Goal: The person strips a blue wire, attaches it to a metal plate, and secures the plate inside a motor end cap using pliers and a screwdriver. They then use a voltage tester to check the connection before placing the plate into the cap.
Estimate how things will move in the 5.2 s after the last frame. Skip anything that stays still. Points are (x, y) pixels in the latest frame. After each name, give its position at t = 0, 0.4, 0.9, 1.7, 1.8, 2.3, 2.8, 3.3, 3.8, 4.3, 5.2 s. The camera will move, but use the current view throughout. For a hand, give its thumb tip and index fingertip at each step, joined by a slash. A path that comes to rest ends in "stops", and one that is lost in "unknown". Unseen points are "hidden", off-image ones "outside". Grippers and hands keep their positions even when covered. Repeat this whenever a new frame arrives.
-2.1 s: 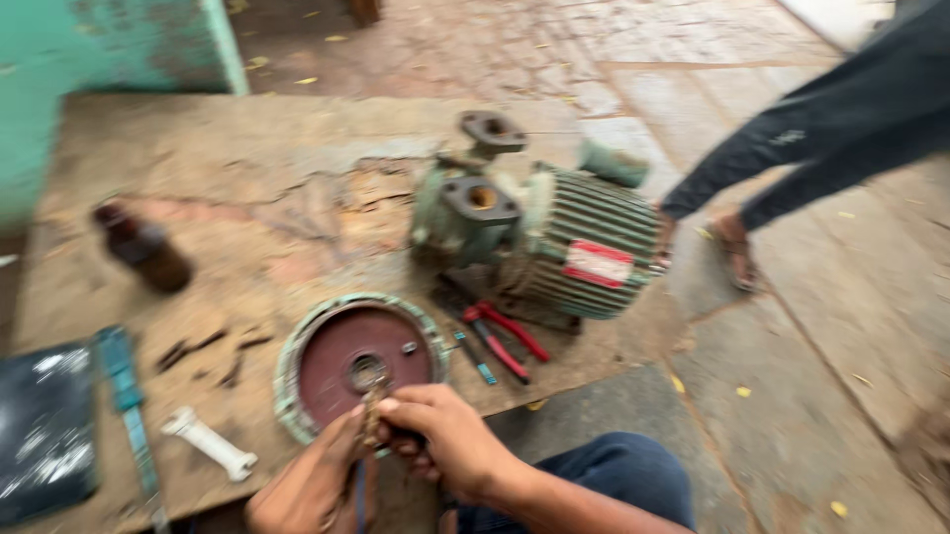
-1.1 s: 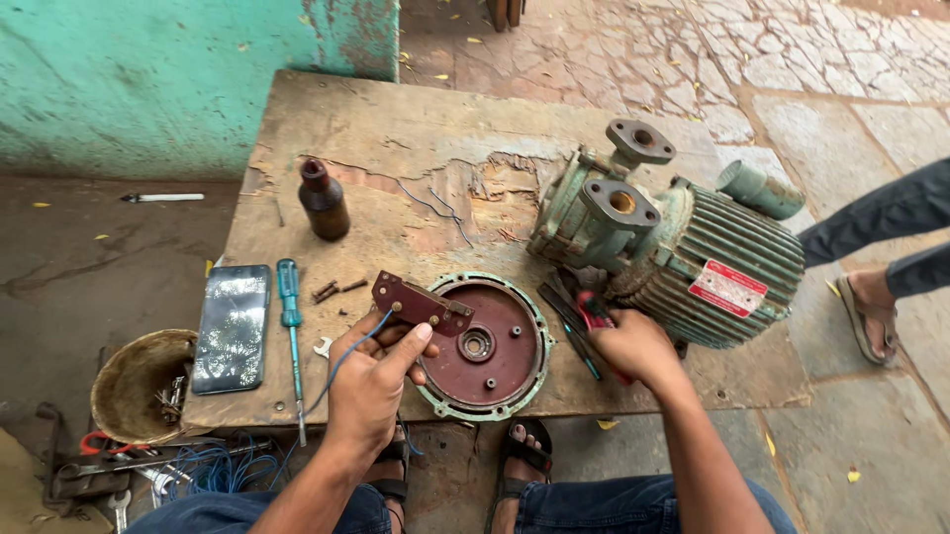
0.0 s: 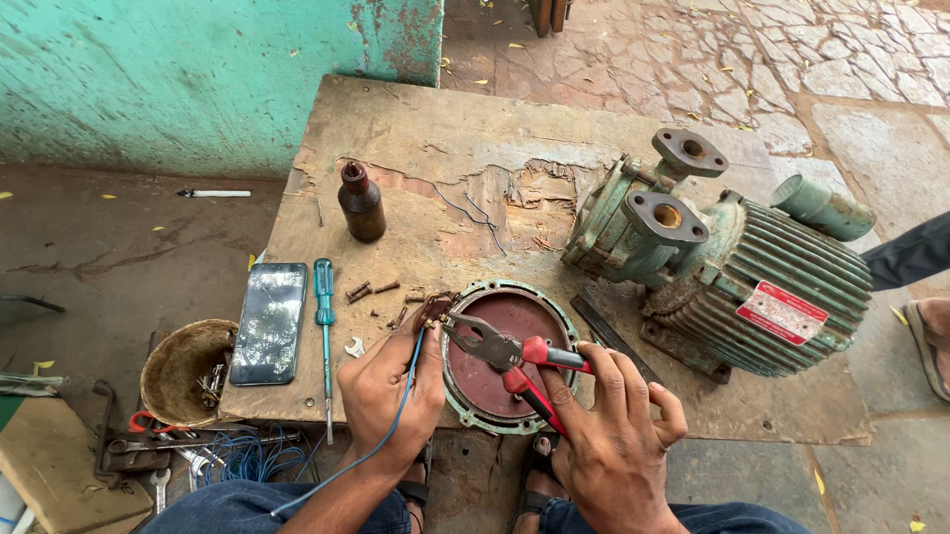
maroon terminal plate with blue wires: (436, 310) (435, 311) (433, 311) (437, 315) (437, 314) (453, 322) (438, 305) (436, 311) (454, 318) (436, 309) (456, 318)
red-handled pliers: (520, 363) (518, 364) (519, 364) (520, 363) (518, 363) (522, 389) (527, 375) (518, 368) (519, 394) (523, 370) (526, 396)
left hand: (435, 328)/(432, 313) (432, 334)/(427, 299) (431, 335)/(426, 301) (436, 335)/(431, 302) (436, 337)/(431, 303) (442, 348)/(449, 309) (432, 326)/(430, 319) (437, 332)/(437, 320) (447, 340)/(447, 312) (437, 331)/(437, 321) (450, 340)/(452, 313)
right hand: (560, 429)/(551, 368) (567, 417)/(546, 371) (568, 427)/(548, 369) (574, 426)/(552, 360) (571, 427)/(546, 359) (582, 452)/(543, 407) (586, 452)/(535, 382) (571, 437)/(542, 372) (575, 476)/(531, 450) (567, 451)/(542, 379) (580, 473)/(546, 457)

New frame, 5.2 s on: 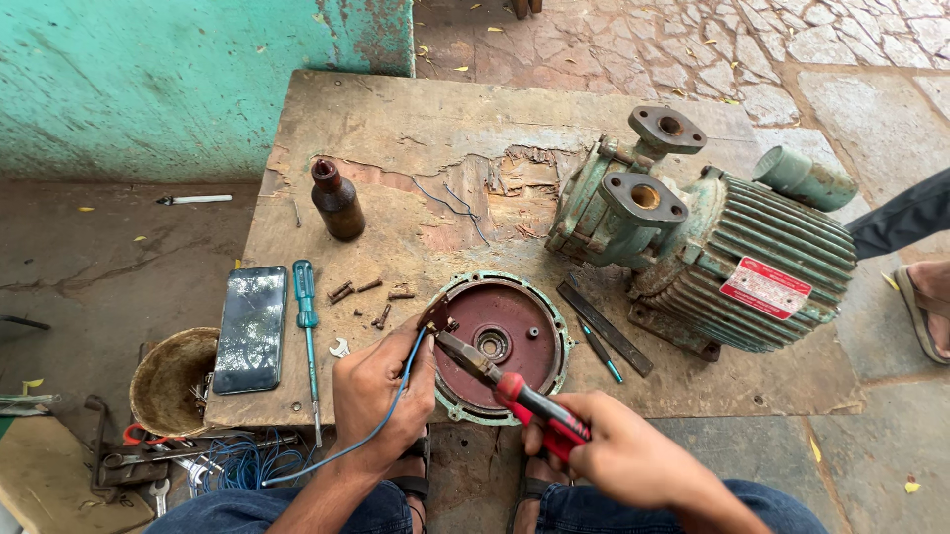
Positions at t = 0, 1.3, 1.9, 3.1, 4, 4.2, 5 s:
maroon terminal plate with blue wires: (435, 316) (497, 344) (490, 351) (412, 308) (429, 333) (425, 331) (443, 332)
red-handled pliers: (512, 390) (586, 313) (556, 315) (527, 371) (522, 370) (522, 370) (527, 398)
left hand: (430, 339)/(431, 311) (501, 395)/(510, 391) (499, 387)/(501, 389) (416, 330)/(411, 306) (438, 353)/(420, 317) (432, 346)/(418, 315) (443, 357)/(436, 325)
right hand: (571, 463)/(537, 449) (535, 364)/(536, 360) (520, 372)/(521, 363) (562, 431)/(535, 375) (561, 429)/(546, 372) (560, 430)/(544, 372) (563, 466)/(536, 447)

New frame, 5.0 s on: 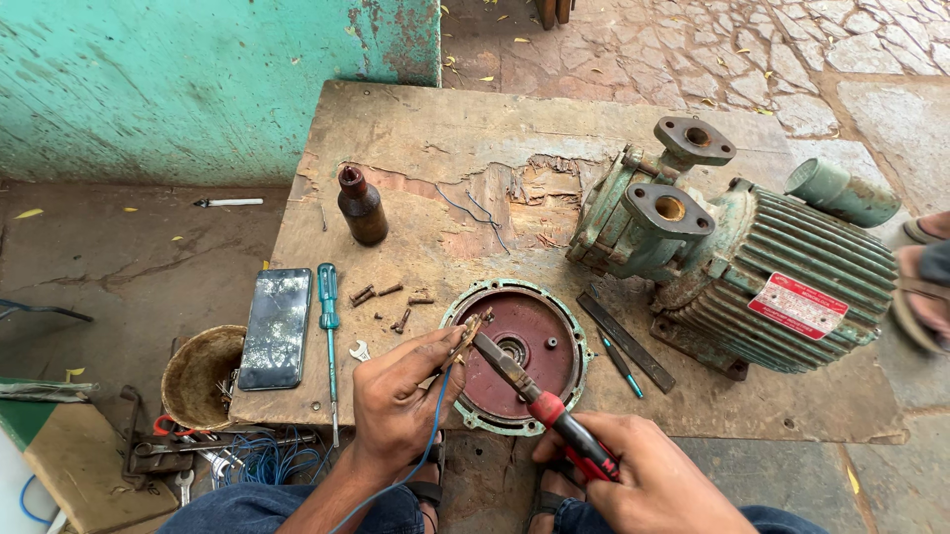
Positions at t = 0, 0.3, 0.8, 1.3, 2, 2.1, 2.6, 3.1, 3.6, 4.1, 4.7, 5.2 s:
maroon terminal plate with blue wires: (465, 337) (464, 338) (442, 336) (458, 332) (460, 333) (461, 339) (574, 338) (600, 401) (499, 438) (499, 461) (487, 469) (473, 471)
red-handled pliers: (546, 408) (547, 398) (527, 381) (550, 377) (552, 377) (555, 374) (622, 362) (629, 407) (533, 457) (528, 474) (520, 468) (513, 466)
teal screwdriver: (330, 332) (330, 332) (330, 332) (330, 332) (330, 332) (330, 332) (330, 349) (340, 305) (169, 369) (152, 409) (138, 404) (144, 410)
left hand: (464, 362)/(458, 329) (462, 364)/(454, 325) (444, 359)/(436, 322) (455, 351)/(454, 321) (460, 355)/(457, 325) (466, 358)/(460, 324) (347, 316)/(325, 308) (356, 314)/(324, 312) (97, 386)/(221, 317) outside/(158, 447) outside/(149, 441) outside/(154, 444)
right hand: (582, 480)/(554, 459) (587, 470)/(549, 397) (571, 455)/(544, 395) (593, 451)/(560, 376) (579, 444)/(566, 373) (589, 423)/(571, 369) (620, 374)/(623, 355) (577, 401)/(601, 392) (507, 475)/(495, 461) (495, 506)/(491, 479) (512, 500)/(498, 483) (522, 491)/(496, 481)

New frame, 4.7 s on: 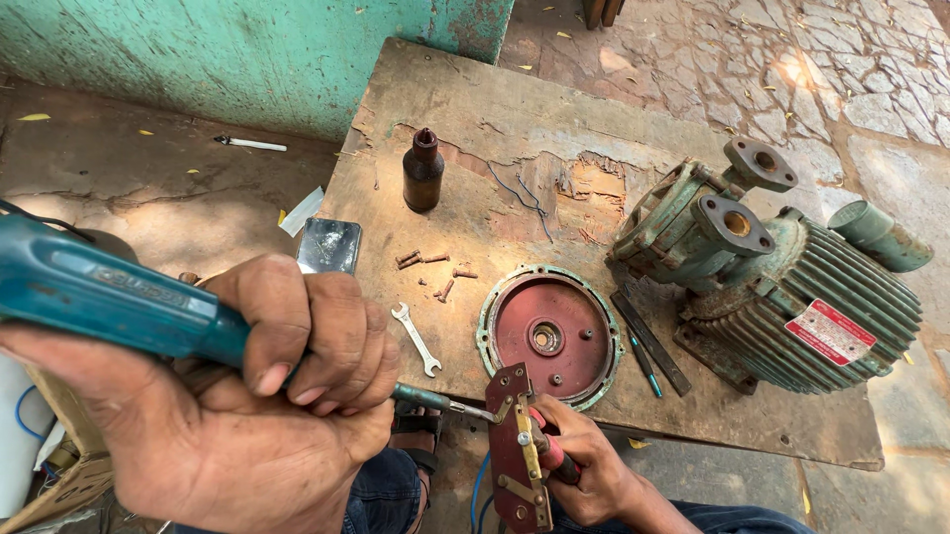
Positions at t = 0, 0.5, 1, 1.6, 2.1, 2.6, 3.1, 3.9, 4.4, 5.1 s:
maroon terminal plate with blue wires: (518, 448) (503, 449) (503, 446) (469, 451) (482, 445) (461, 452) (440, 433) (457, 387) (458, 381) (443, 429)
red-handled pliers: (552, 451) (545, 448) (546, 443) (542, 467) (537, 457) (535, 488) (524, 476) (529, 456) (528, 457) (525, 502)
teal screwdriver: (223, 334) (229, 341) (272, 311) (254, 304) (253, 277) (265, 273) (236, 254) (226, 252) (219, 241) (290, 210)
left hand: (19, 356)/(251, 373) (9, 355)/(256, 377) (102, 331)/(294, 271) (173, 306)/(315, 325) (184, 319)/(321, 255) (192, 255)/(317, 329) (168, 298)/(322, 282) (290, 284)/(342, 252) (249, 286)/(324, 301) (299, 250)/(341, 300)
right hand: (539, 481)/(530, 463) (550, 473)/(529, 461) (544, 468)/(533, 459) (528, 473)/(509, 465) (529, 482)/(517, 463) (527, 507)/(517, 512) (523, 522)/(525, 501) (522, 477)/(514, 466) (534, 490)/(521, 454) outside

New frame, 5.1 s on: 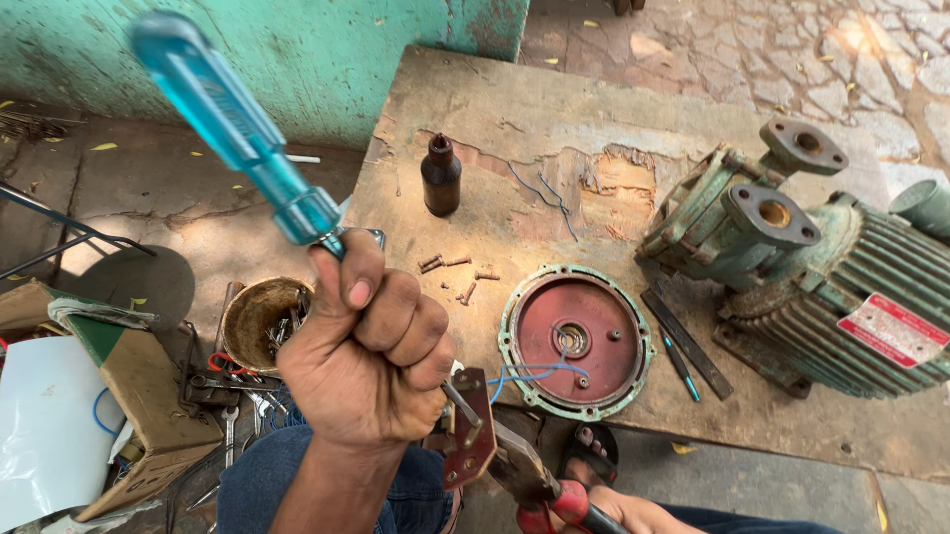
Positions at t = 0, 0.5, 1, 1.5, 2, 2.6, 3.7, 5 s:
maroon terminal plate with blue wires: (469, 427) (539, 367) (542, 374) (534, 388) (537, 395) (520, 395) (534, 293) (554, 338)
red-handled pliers: (552, 501) (579, 439) (573, 448) (570, 448) (573, 448) (560, 488) (598, 378) (685, 327)
teal screwdriver: (309, 217) (274, 235) (273, 259) (284, 269) (279, 282) (322, 238) (398, 261) (398, 261)
left hand: (317, 253)/(356, 300) (297, 269)/(350, 277) (313, 292)/(367, 298) (319, 308)/(378, 312) (308, 315)/(370, 326) (334, 264)/(384, 298) (532, 324)/(540, 282) (553, 352)/(558, 317)
right hand: outside (592, 471)/(564, 448) (578, 469)/(551, 443) (563, 456)/(555, 435) (562, 452)/(560, 436) (553, 492)/(545, 476) (666, 479)/(618, 434) (564, 377)/(569, 369)

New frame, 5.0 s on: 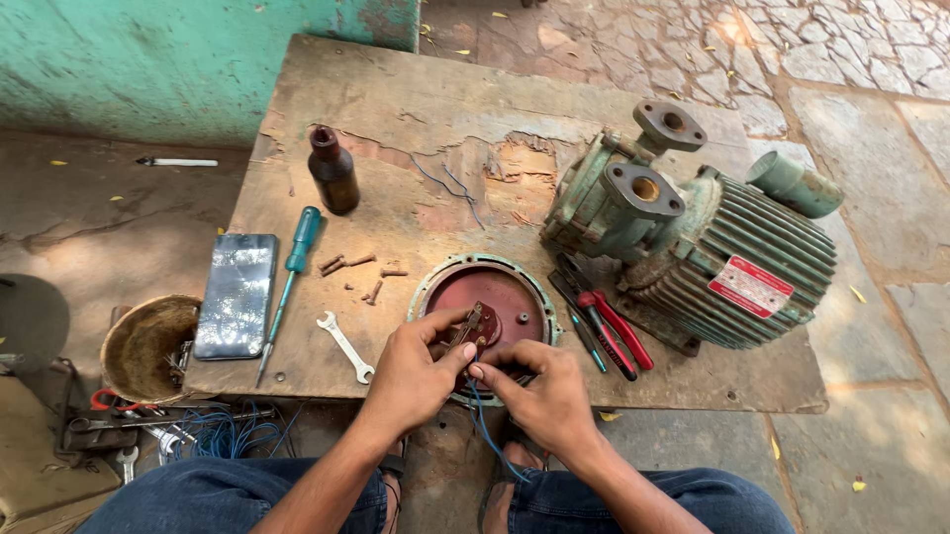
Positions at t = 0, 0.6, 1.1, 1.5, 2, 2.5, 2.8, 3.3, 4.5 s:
maroon terminal plate with blue wires: (469, 332) (466, 339) (464, 337) (471, 336) (463, 336) (418, 346) (419, 348) (413, 309) (453, 340)
left hand: (469, 346)/(473, 310) (467, 354)/(471, 319) (474, 360)/(474, 325) (478, 354)/(475, 323) (472, 349)/(477, 328) (412, 358)/(413, 326) (407, 358)/(416, 325) (419, 328)/(419, 295) (430, 317)/(452, 300)
right hand: (480, 370)/(485, 361) (496, 367)/(503, 358) (492, 370)/(495, 360) (481, 383)/(491, 358) (483, 392)/(482, 411) (491, 373)/(484, 359) (512, 391)/(497, 391) (536, 362)/(528, 367) (498, 405)/(520, 345)

